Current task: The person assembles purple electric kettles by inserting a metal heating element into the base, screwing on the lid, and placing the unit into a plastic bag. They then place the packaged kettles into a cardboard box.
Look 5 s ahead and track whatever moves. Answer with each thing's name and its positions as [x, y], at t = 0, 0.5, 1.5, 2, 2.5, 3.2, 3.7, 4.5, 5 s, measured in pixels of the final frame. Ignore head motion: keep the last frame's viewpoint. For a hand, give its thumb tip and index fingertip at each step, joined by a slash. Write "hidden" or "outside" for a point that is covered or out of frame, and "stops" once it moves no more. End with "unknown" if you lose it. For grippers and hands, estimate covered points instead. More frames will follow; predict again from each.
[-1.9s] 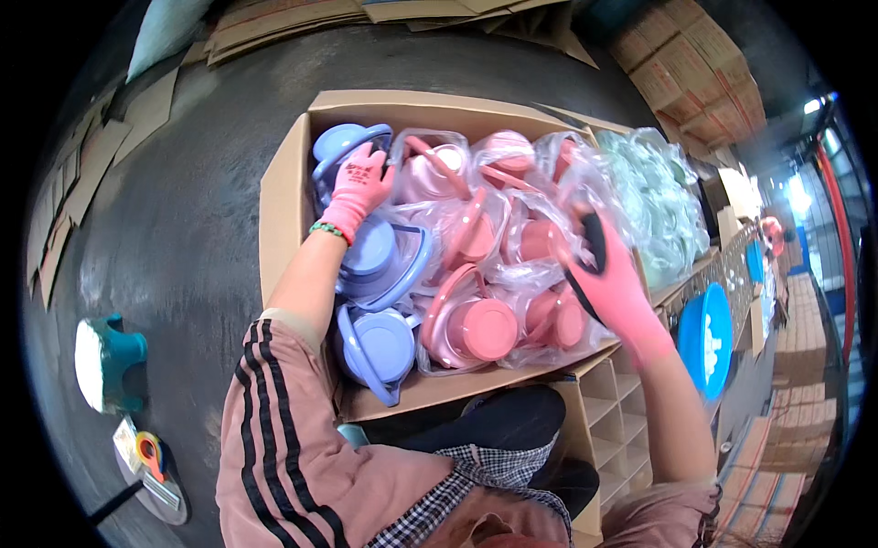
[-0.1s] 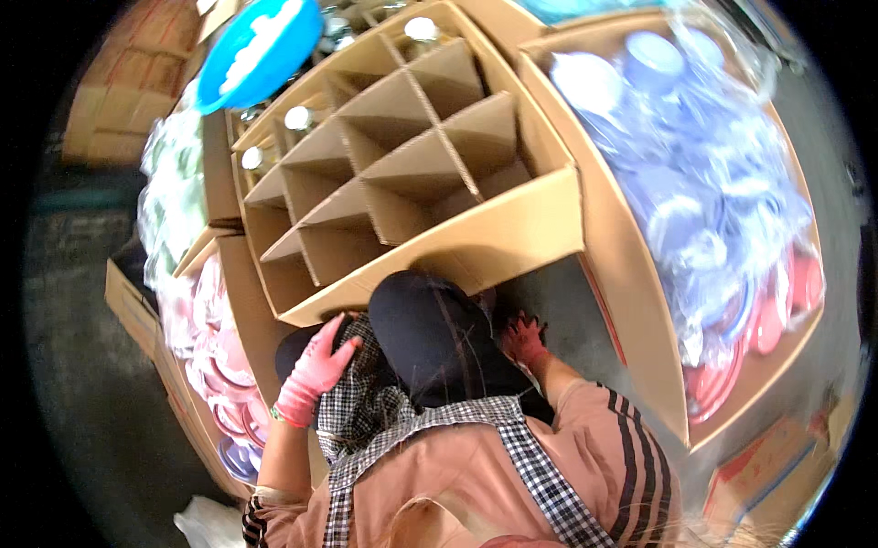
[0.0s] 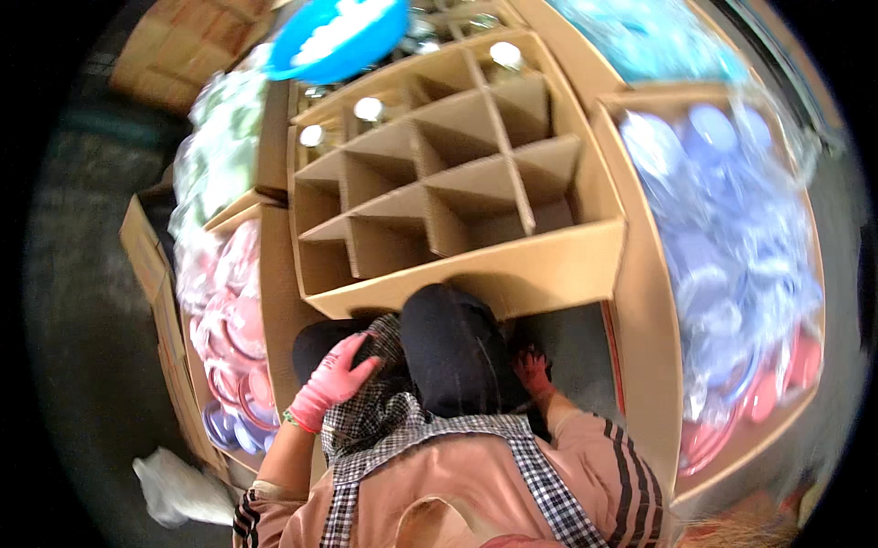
purple kettle body with handle: [716, 345] [716, 345] [716, 345] [716, 345] [716, 345] [716, 345] [747, 335] outside [231, 547]
left hand: [375, 363]/[365, 335] [377, 377]/[374, 352] [204, 383]/[191, 376] [227, 370]/[211, 373] [233, 379]/[222, 372] [189, 359]/[167, 350] [400, 361]/[410, 333] [259, 408]/[269, 273] [295, 343]/[296, 304]
right hand: [513, 365]/[518, 350] [571, 365]/[595, 325] [473, 346]/[472, 306] [467, 351]/[469, 312] [446, 360]/[457, 321] [701, 336]/[738, 326] [701, 345]/[726, 339] unknown

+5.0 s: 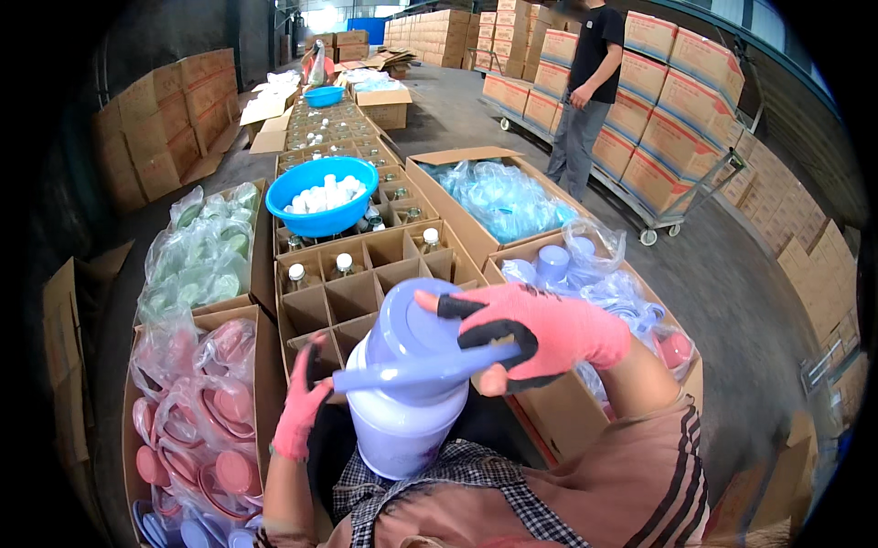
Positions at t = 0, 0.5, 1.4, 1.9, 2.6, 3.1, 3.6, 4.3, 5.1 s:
purple kettle body with handle: [407, 384] [443, 401] [426, 368] [424, 367] [425, 367] [428, 367] [419, 368] [414, 382] [369, 301]
round purple base lid with black center: hidden hidden [326, 403] [324, 405] [326, 401] [329, 395] [322, 405] [323, 409] [299, 175]
left hand: [326, 378]/[324, 353] [414, 365]/[421, 359] [378, 385]/[357, 367] [375, 385]/[355, 367] [371, 391]/[348, 368] [368, 396]/[345, 372] [377, 393]/[355, 373] [378, 394]/[357, 374] [341, 407]/[348, 389]
right hand: [481, 381]/[471, 345] [524, 405]/[493, 340] [512, 338]/[518, 294] [508, 358]/[517, 298] [511, 356]/[504, 289] [518, 353]/[501, 290] [513, 292]/[519, 328] [451, 375]/[445, 321] [396, 316]/[409, 293]

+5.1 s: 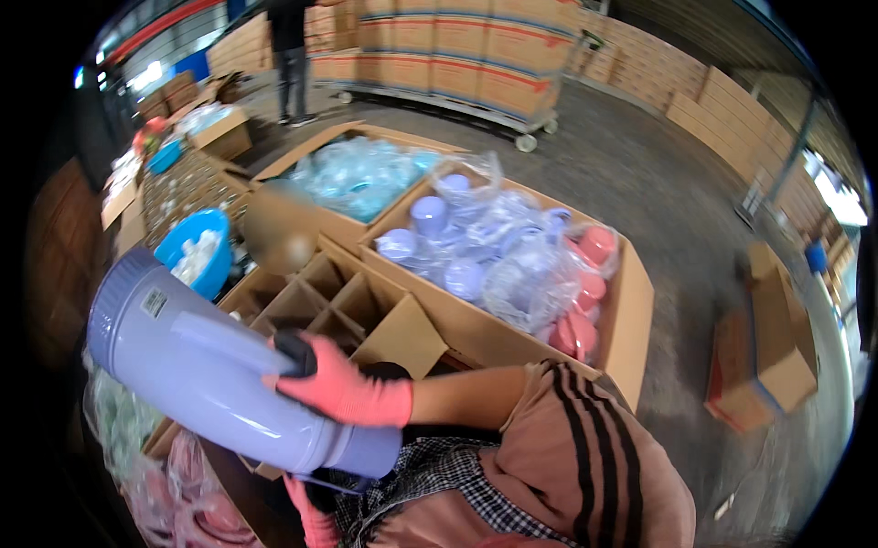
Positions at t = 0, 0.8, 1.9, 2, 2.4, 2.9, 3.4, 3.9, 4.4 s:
purple kettle body with handle: [240, 384] [297, 390] [375, 356] [372, 359] [359, 357] [360, 330] [370, 327] [336, 370] [350, 420]
round purple base lid with black center: [119, 304] [253, 284] [410, 254] [403, 254] [372, 244] [367, 215] [342, 225] [257, 322] [271, 386]
left hand: [299, 471]/[296, 448] [350, 481]/[322, 463] [356, 464]/[314, 422] [355, 471]/[305, 430] [363, 490]/[283, 451] [284, 468]/[337, 443] [309, 475]/[309, 447] [370, 466]/[317, 456] [257, 464]/[238, 457]
right hand: [272, 384]/[276, 350] [354, 404]/[357, 382] [411, 362]/[406, 367] [410, 367]/[407, 373] [402, 373]/[401, 369] [393, 384]/[400, 382] [402, 367]/[402, 363] [368, 442]/[365, 433] [354, 400]/[342, 387]

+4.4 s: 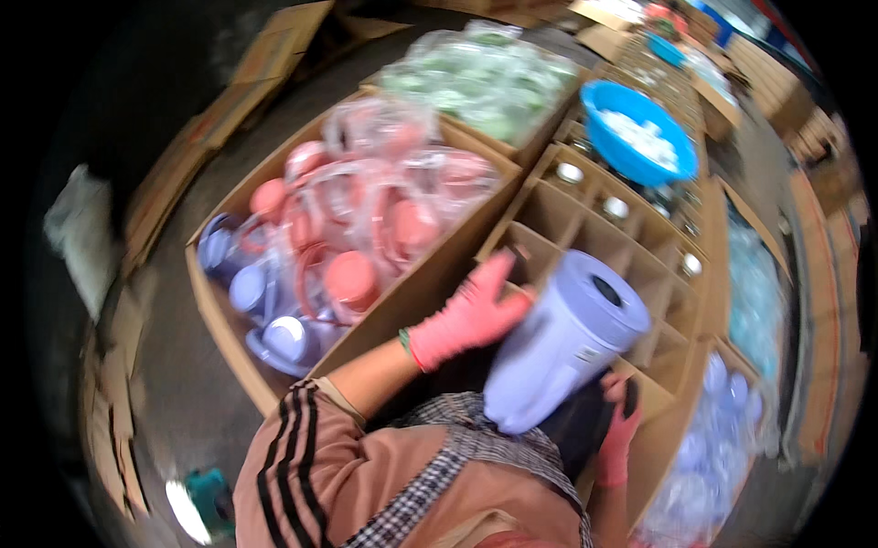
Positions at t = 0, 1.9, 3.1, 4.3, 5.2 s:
round purple base lid with black center: [604, 293] [627, 271] [568, 236] [477, 174] [499, 241]
shiny silver inner liner: [686, 269] [686, 269] [677, 294] [624, 155] [582, 315]
left hand: [530, 297]/[526, 265] [574, 312]/[584, 270] [533, 253]/[536, 253] [567, 189]/[571, 185] [558, 247]/[583, 252]
right hand: [608, 393]/[616, 375] [669, 279]/[618, 269] [671, 280]/[686, 279] [644, 301]/[669, 264] [589, 336]/[598, 318]

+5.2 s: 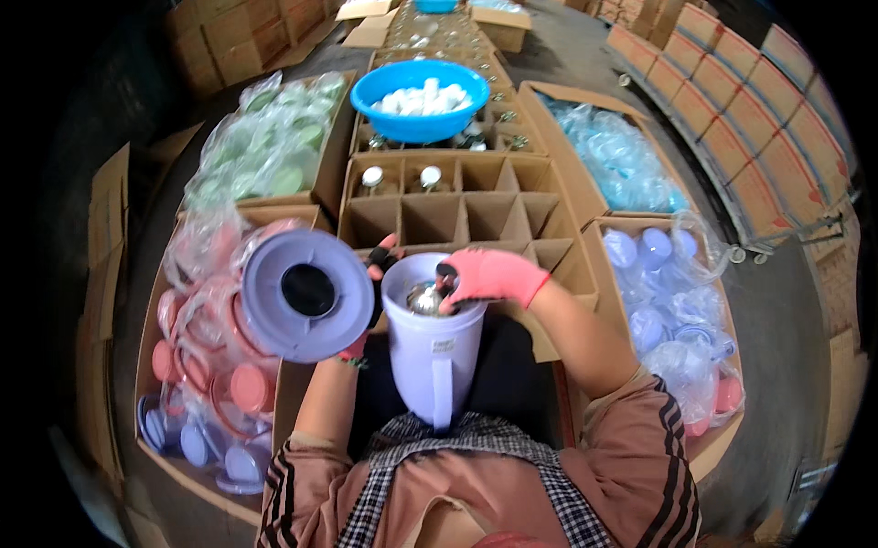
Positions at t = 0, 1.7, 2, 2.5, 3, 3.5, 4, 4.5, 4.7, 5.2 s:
purple kettle body with handle: [435, 349] [433, 366] [433, 368] [435, 369] [434, 369] [437, 353] [444, 337] [447, 322] [449, 332] [397, 364]
round purple base lid with black center: [307, 293] [430, 279] [428, 281] [431, 286] [427, 292] [445, 291] [452, 274] [451, 268] [439, 275] [408, 309]
left hand: [357, 261]/[386, 247] [394, 359]/[386, 297] [401, 365]/[397, 310] [414, 366]/[409, 318] [424, 365]/[416, 318] [360, 344]/[370, 275] [410, 376]/[403, 301] [418, 370]/[402, 301] [389, 304]/[377, 268] [368, 267]/[396, 261]
right hand: [444, 311]/[447, 287] [472, 348]/[467, 288] [468, 348]/[467, 301] [465, 358]/[464, 306] [463, 355]/[458, 310] [486, 311]/[478, 263] [460, 348]/[452, 292] [466, 317]/[459, 280] [478, 237]/[452, 238] [466, 281]/[460, 272]

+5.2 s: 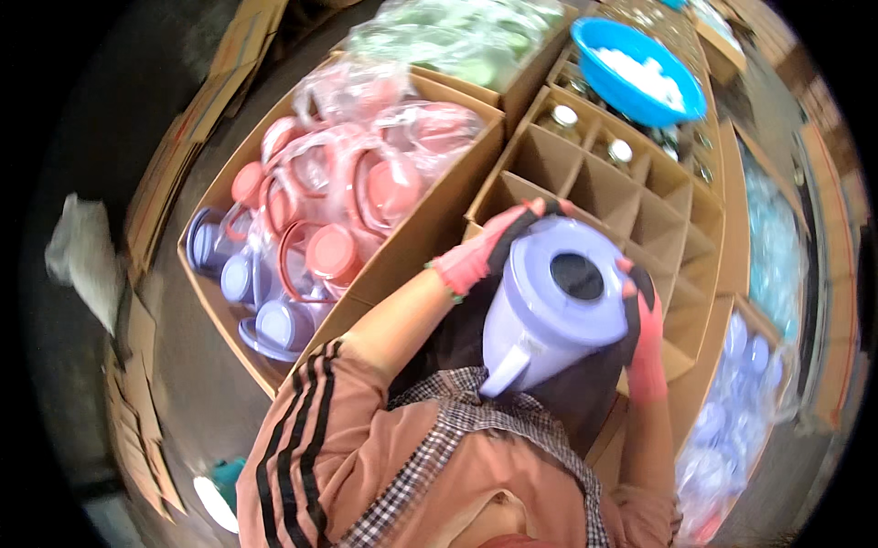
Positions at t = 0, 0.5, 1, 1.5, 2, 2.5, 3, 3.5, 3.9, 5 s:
purple kettle body with handle: [532, 329] [521, 334] [528, 329] [591, 357] [599, 357] [599, 357] [599, 357] [599, 357] [599, 357] [545, 345]
round purple base lid with black center: [573, 278] [577, 303] [573, 301] [586, 296] [592, 289] [592, 289] [592, 289] [592, 289] [592, 289] [565, 284]
clear plastic bag: [707, 479] [707, 479] [707, 479] [707, 479] [701, 496] [721, 389] [669, 295] [782, 254] [654, 258] [560, 244]
left hand: [543, 205]/[569, 215] [560, 229]/[574, 254] [558, 231]/[576, 260] [483, 221]/[518, 235] [446, 203]/[471, 189] [623, 194]/[622, 190] [566, 275]/[571, 246] [535, 83]/[561, 61] [481, 206]/[492, 209] [496, 412]/[500, 404]
right hand: [628, 281]/[623, 268] [585, 306]/[593, 297] [572, 304]/[581, 304] [570, 384]/[603, 355] [658, 466]/[678, 464] [565, 421]/[610, 378] [685, 340]/[714, 335] [793, 310]/[802, 295] [632, 276]/[614, 277] [564, 286]/[557, 280]

